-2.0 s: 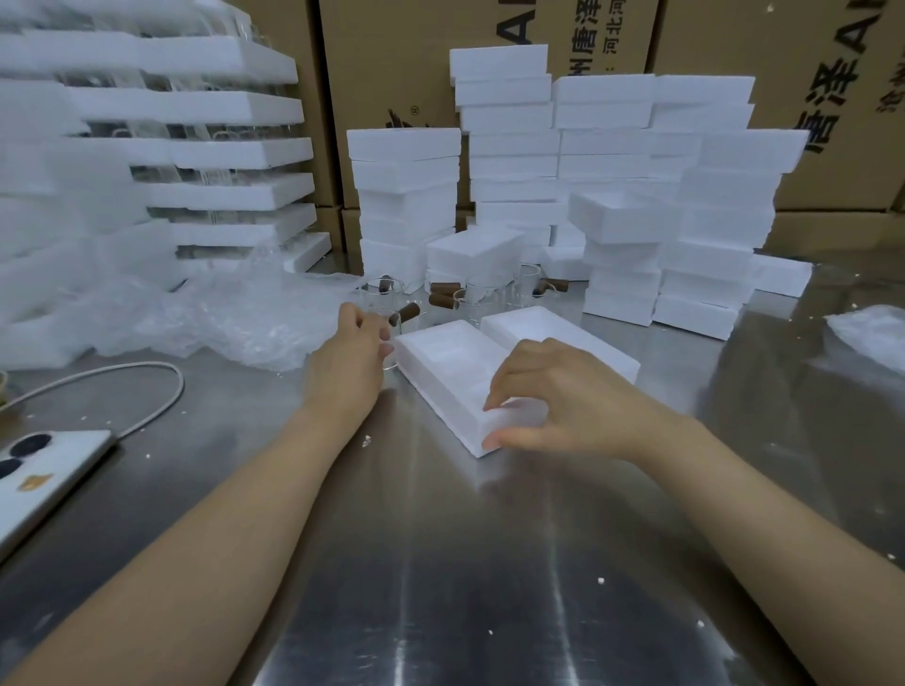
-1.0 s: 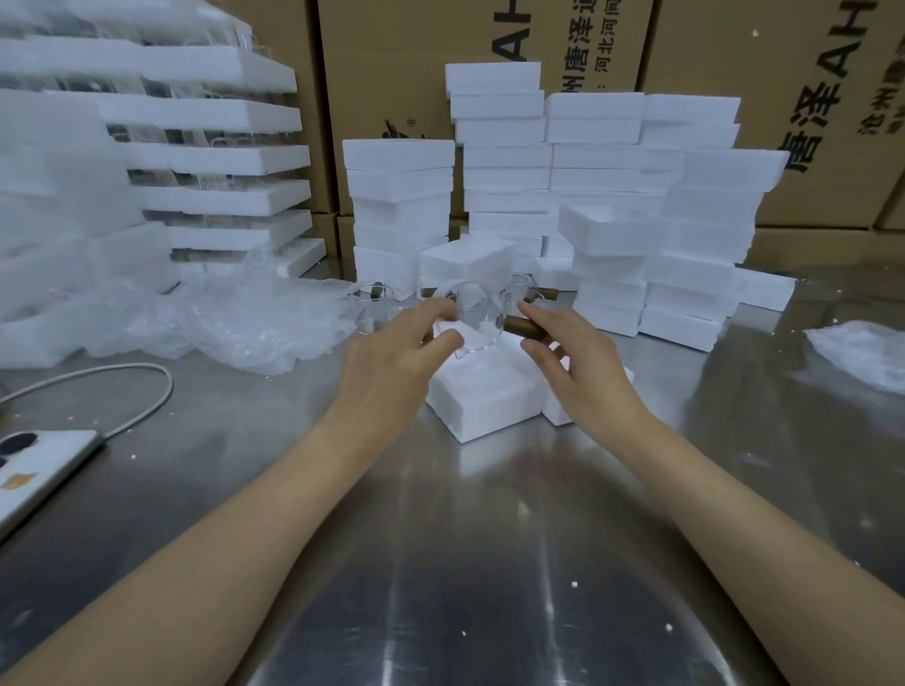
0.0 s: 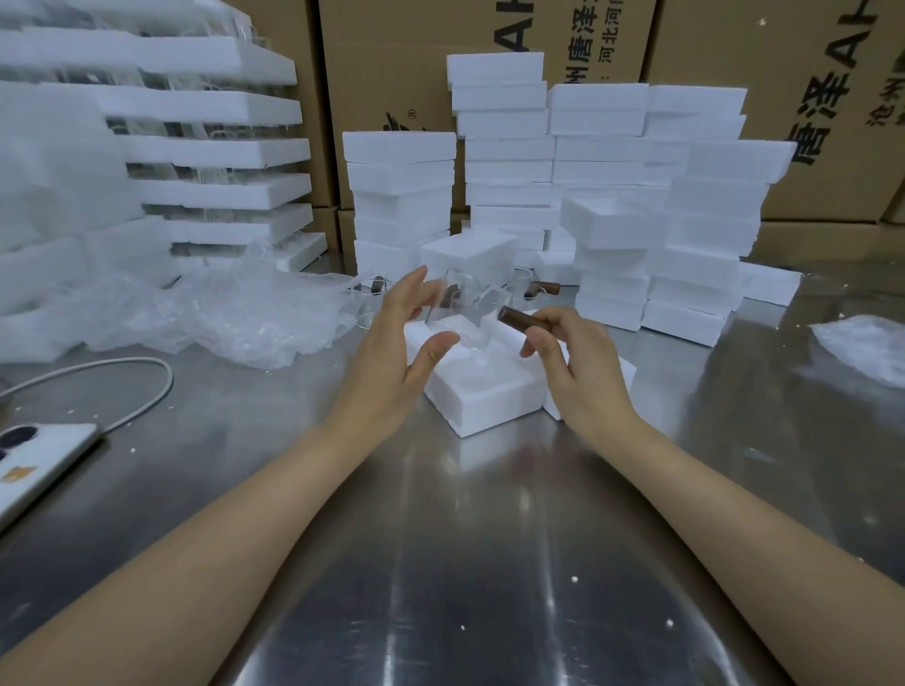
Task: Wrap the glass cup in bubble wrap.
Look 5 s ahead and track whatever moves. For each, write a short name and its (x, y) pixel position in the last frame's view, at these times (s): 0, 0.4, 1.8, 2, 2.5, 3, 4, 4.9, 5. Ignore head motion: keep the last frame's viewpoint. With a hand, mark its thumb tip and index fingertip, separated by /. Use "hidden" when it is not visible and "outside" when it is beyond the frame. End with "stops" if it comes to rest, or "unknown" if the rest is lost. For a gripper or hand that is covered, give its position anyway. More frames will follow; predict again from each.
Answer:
glass cup with wooden handle: (467, 307) (474, 300) (483, 317) (479, 319) (437, 298) (490, 297) (508, 303) (559, 299) (565, 298)
bubble wrap bag: hidden hidden hidden hidden hidden hidden (282, 303) (399, 248) (451, 251)
left hand: (457, 330)/(427, 266) (458, 340)/(440, 268) (467, 347)/(457, 309) (467, 337)/(452, 307) (460, 321)/(404, 309) (495, 362)/(472, 342) (306, 350)/(296, 326) (419, 309)/(406, 317) (445, 350)/(432, 359)
right hand: (534, 323)/(524, 329) (550, 312)/(522, 367) (557, 314)/(543, 306) (554, 317)/(537, 308) (519, 332)/(485, 296) (504, 316)/(498, 310) (515, 309)/(513, 316) (570, 279)/(556, 292) (587, 275)/(559, 297)

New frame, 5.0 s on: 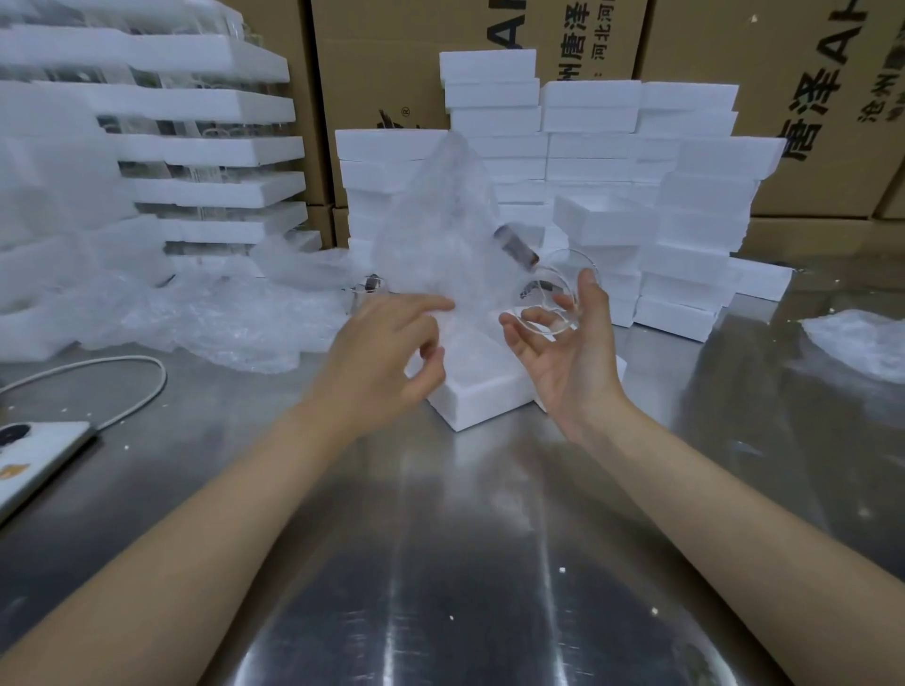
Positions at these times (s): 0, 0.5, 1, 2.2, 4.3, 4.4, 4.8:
glass cup with wooden handle: (554, 294) (546, 293) (489, 327) (470, 331) (455, 299) (427, 289) (371, 290)
bubble wrap bag: (441, 248) (430, 288) (425, 288) (429, 282) (497, 344) (476, 316) (421, 316)
left hand: (436, 346)/(423, 355) (415, 335)/(419, 340) (440, 312)/(449, 327) (460, 309)/(466, 289) (467, 347)/(426, 253) (429, 322)/(396, 239) (367, 288)/(373, 254)
right hand: (576, 271)/(549, 293) (588, 255)/(559, 304) (495, 292)/(529, 343) (484, 303)/(479, 347) unknown

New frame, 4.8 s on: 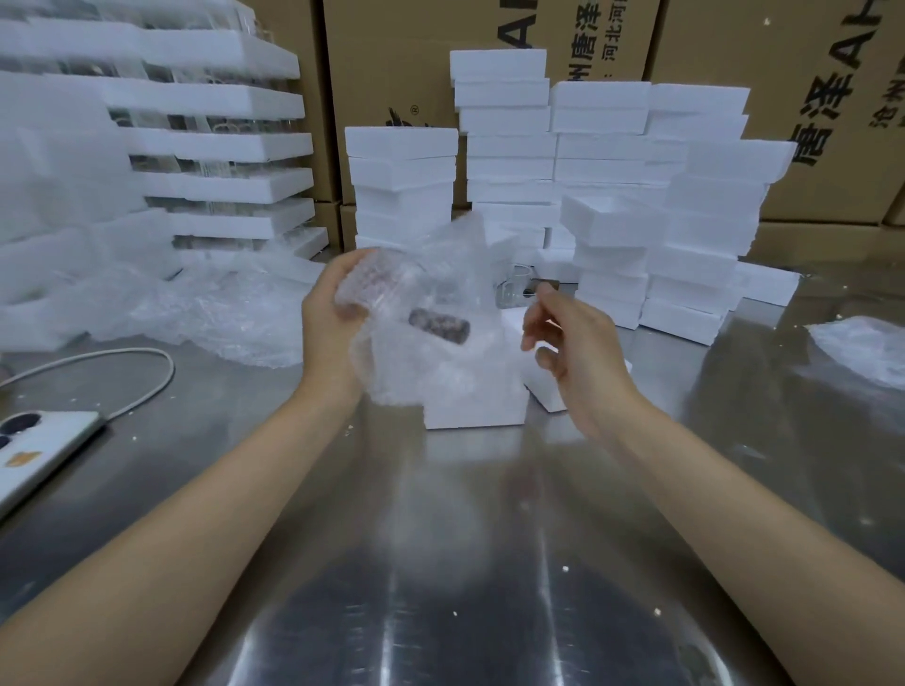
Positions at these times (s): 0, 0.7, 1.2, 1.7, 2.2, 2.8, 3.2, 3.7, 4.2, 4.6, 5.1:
glass cup with wooden handle: (379, 287) (460, 334) (492, 302) (496, 312) (471, 333) (462, 336) (506, 315) (501, 317) (487, 319) (476, 336) (484, 341)
bubble wrap bag: (428, 314) (476, 394) (482, 300) (478, 284) (457, 315) (457, 318) (503, 292) (492, 295) (474, 283) (471, 304) (480, 316)
left hand: (375, 285)/(382, 251) (480, 330)/(470, 266) (421, 305)/(423, 272) (439, 275)/(461, 275) (437, 297)/(445, 272) (408, 259)/(451, 289) (447, 314)/(452, 317) (434, 282)/(449, 289) (415, 287)/(430, 273) (426, 289)/(444, 294) (442, 314)/(467, 315)
right hand: (534, 287)/(525, 318) (475, 317)/(432, 320) (522, 300)/(522, 287) (497, 309)/(500, 283) (476, 312)/(488, 306) (474, 323)/(489, 290) (514, 290)/(512, 275) (519, 282)/(491, 277) (497, 292)/(494, 277) (471, 325)/(472, 295) (457, 344)/(472, 303)

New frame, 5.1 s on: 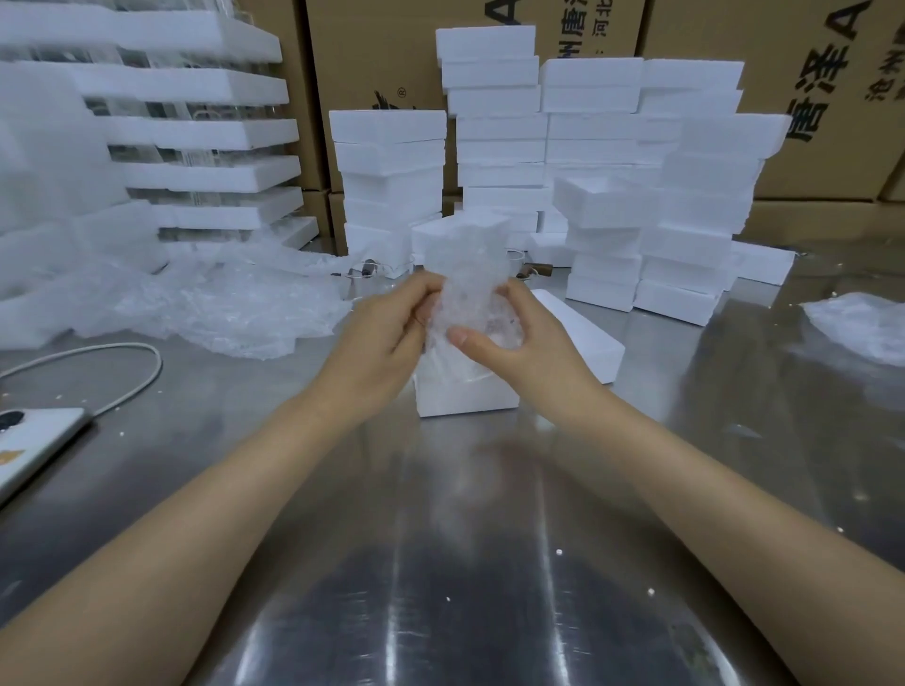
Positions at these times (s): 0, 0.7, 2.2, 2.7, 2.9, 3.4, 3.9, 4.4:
glass cup with wooden handle: (474, 325) (480, 323) (481, 330) (464, 322) (456, 324) (465, 338) (460, 340) (448, 335)
bubble wrap bag: (470, 300) (477, 306) (481, 326) (463, 318) (456, 318) (465, 331) (463, 330) (448, 330)
left hand: (430, 298)/(456, 299) (472, 301)/(456, 336) (495, 322)/(479, 351) (436, 289)/(421, 330) (431, 302)/(423, 324) (469, 306)/(446, 300) (464, 308)/(440, 246) (414, 304)/(436, 261)
right hand: (446, 329)/(461, 286) (441, 346)/(463, 303) (446, 357)/(472, 291) (453, 360)/(461, 258) (456, 316)/(472, 257) (490, 314)/(457, 289) (473, 324)/(461, 277) (446, 340)/(437, 267)

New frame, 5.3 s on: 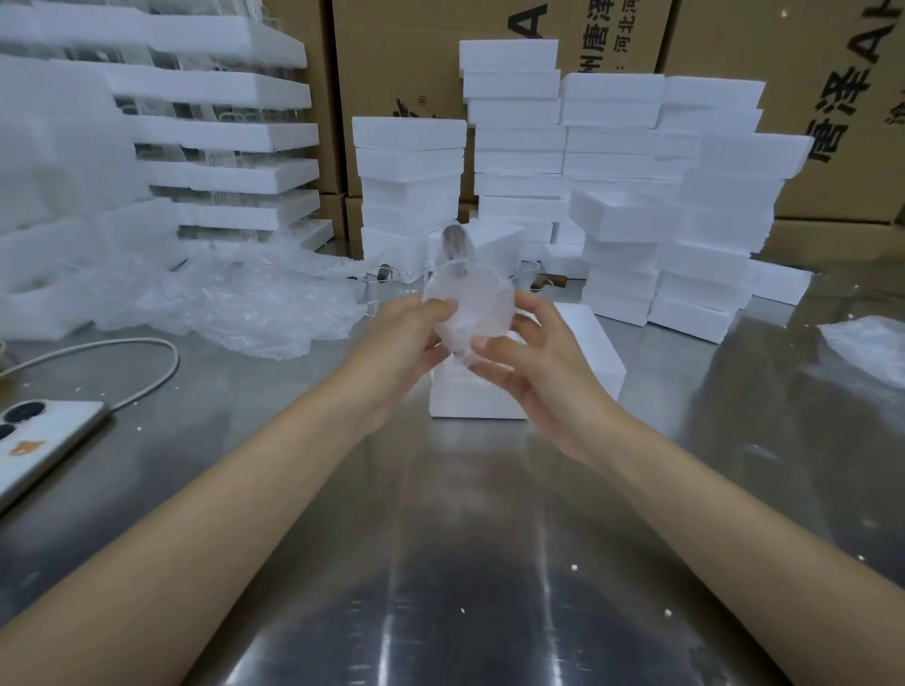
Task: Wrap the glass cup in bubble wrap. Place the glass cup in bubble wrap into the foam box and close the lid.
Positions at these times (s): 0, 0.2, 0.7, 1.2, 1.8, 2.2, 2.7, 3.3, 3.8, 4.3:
glass cup with wooden handle: (468, 308) (453, 321) (458, 336) (457, 328) (459, 327) (463, 331) (433, 310) (421, 323) (417, 332) (417, 364)
bubble wrap bag: (467, 301) (448, 309) (465, 328) (466, 324) (466, 323) (473, 327) (443, 296) (428, 318) (427, 328) (425, 363)
white foam box base: (471, 382) (471, 382) (471, 382) (471, 382) (471, 382) (471, 382) (483, 367) (420, 396) (450, 391) (445, 394)
left hand: (448, 305)/(467, 305) (438, 323)/(460, 317) (433, 311)/(465, 295) (427, 309)/(422, 341) (429, 309)/(456, 307) (434, 309)/(474, 300) (400, 315)/(429, 291) (396, 308)/(405, 304) (381, 310)/(410, 297) (380, 352)/(410, 351)
right hand: (472, 344)/(485, 291) (449, 362)/(471, 298) (492, 297)/(503, 275) (510, 301)/(515, 299) (493, 310)/(503, 288) (486, 328)/(490, 309) (499, 366)/(508, 370) (455, 425)/(407, 405) (437, 438)/(391, 419) (491, 374)/(462, 378)

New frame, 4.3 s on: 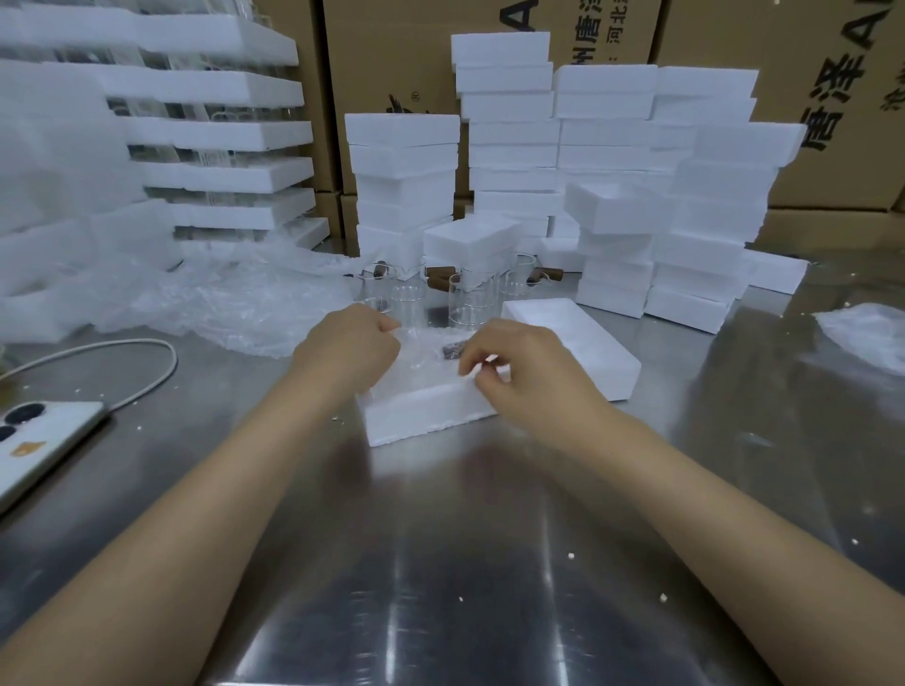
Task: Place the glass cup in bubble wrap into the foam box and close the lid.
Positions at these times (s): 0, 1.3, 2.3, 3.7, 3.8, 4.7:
glass cup with wooden handle: (414, 359) (422, 339) (420, 335) hidden hidden hidden
bubble wrap bag: (421, 358) (435, 339) (430, 334) hidden hidden hidden
white foam box base: (441, 388) (461, 370) (465, 361) (471, 376) stops
white foam box lid: (577, 345) (563, 341) (553, 278) (473, 322) stops
left hand: (377, 347)/(407, 346) (440, 320)/(434, 274) (437, 381)/(413, 296) (424, 326)/(414, 289) (424, 328)/(410, 291) (425, 323)/(415, 284)
right hand: (488, 367)/(458, 372) (545, 336)/(531, 326) (566, 296)/(556, 271) (519, 336)/(536, 323) (514, 344)/(534, 325) (518, 360)/(549, 308)

